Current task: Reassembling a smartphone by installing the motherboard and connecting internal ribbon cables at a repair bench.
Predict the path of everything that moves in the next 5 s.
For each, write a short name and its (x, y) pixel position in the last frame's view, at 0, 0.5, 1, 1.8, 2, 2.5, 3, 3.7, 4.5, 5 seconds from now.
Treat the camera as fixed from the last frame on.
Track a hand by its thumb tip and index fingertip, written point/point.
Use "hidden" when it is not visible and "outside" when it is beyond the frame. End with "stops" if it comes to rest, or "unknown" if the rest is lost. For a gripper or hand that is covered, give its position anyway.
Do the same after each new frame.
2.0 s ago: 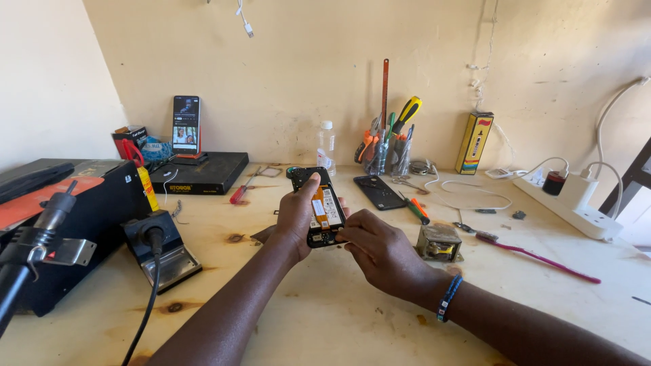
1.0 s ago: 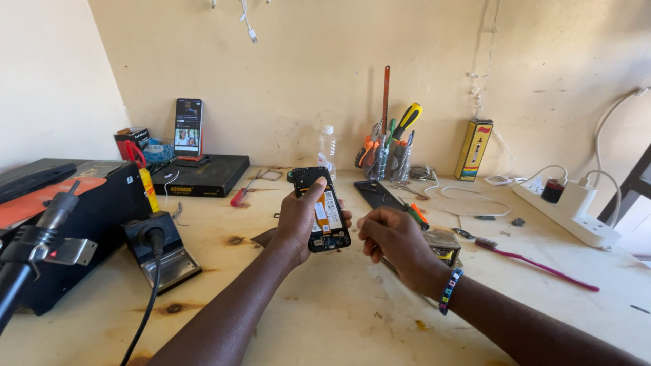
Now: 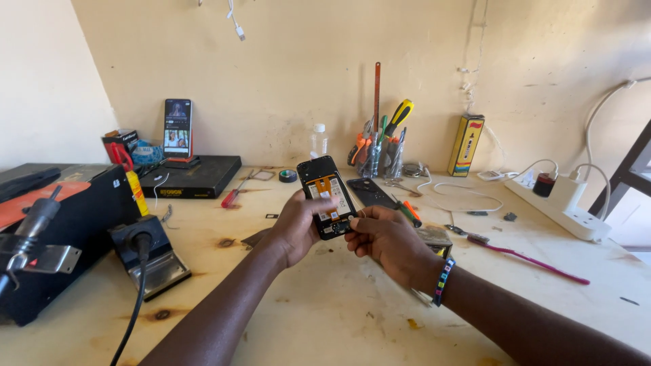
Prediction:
opened black smartphone with exposed battery: (328, 196) (335, 186) (337, 185) (330, 184) (334, 183) (335, 186) (325, 189) stops
left hand: (339, 197)/(328, 187) (344, 224)/(336, 187) (346, 226)/(339, 187) (342, 223)/(335, 191) (345, 225)/(338, 193) (346, 226)/(338, 195) (344, 218)/(335, 197) (335, 199)/(332, 196) (334, 200)/(329, 195) (334, 199)/(327, 192)
right hand: (352, 224)/(349, 223) (355, 220)/(351, 215) (356, 221)/(352, 217) (359, 221)/(347, 214) (358, 221)/(350, 215) (354, 224)/(351, 219) (357, 221)/(345, 208) (356, 218)/(345, 211) stops

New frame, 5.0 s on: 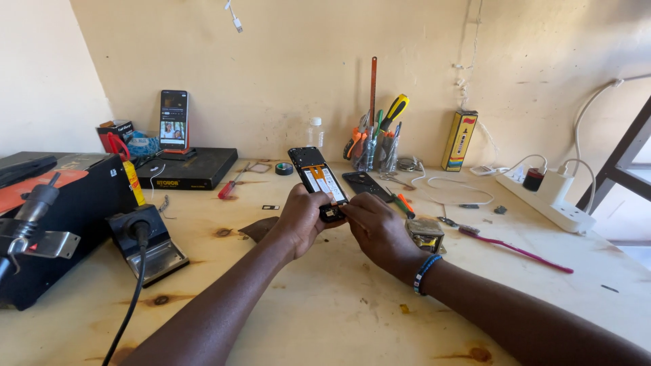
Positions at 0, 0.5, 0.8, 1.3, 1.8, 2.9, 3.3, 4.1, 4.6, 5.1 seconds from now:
opened black smartphone with exposed battery: (319, 182) (318, 179) (321, 180) (322, 182) (326, 184) stops
left hand: (332, 194)/(325, 187) (330, 199)/(322, 181) (329, 201)/(323, 180) (329, 205)/(324, 181) (332, 209)/(328, 183) (344, 226)/(335, 191) (348, 228)/(337, 192) (348, 225)/(333, 194) (345, 218)/(332, 193) (345, 218)/(332, 192)
right hand: (348, 212)/(340, 209) (366, 201)/(357, 193) (358, 208)/(351, 197) (358, 209)/(349, 198) (355, 214)/(351, 206) (355, 212)/(353, 209) (356, 213)/(356, 210) (354, 212)/(354, 210) stops

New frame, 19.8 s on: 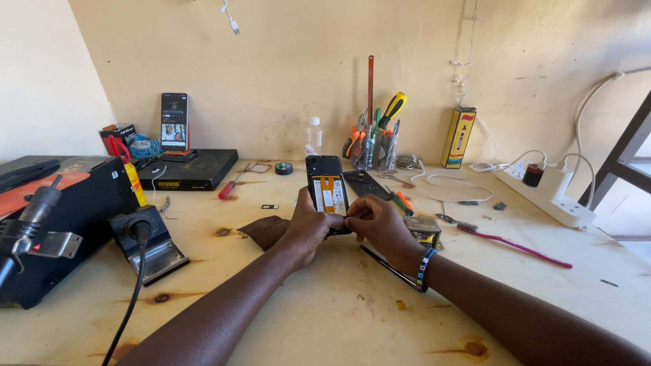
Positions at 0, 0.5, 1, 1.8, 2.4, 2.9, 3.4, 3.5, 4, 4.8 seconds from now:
left hand: (344, 230)/(329, 194) (344, 230)/(328, 194) (347, 226)/(329, 191) (337, 223)/(332, 187) (337, 219)/(334, 183) (338, 218)/(334, 181) (338, 216)/(332, 178) (339, 215)/(332, 178) (340, 218)/(334, 180) (342, 220)/(336, 182)

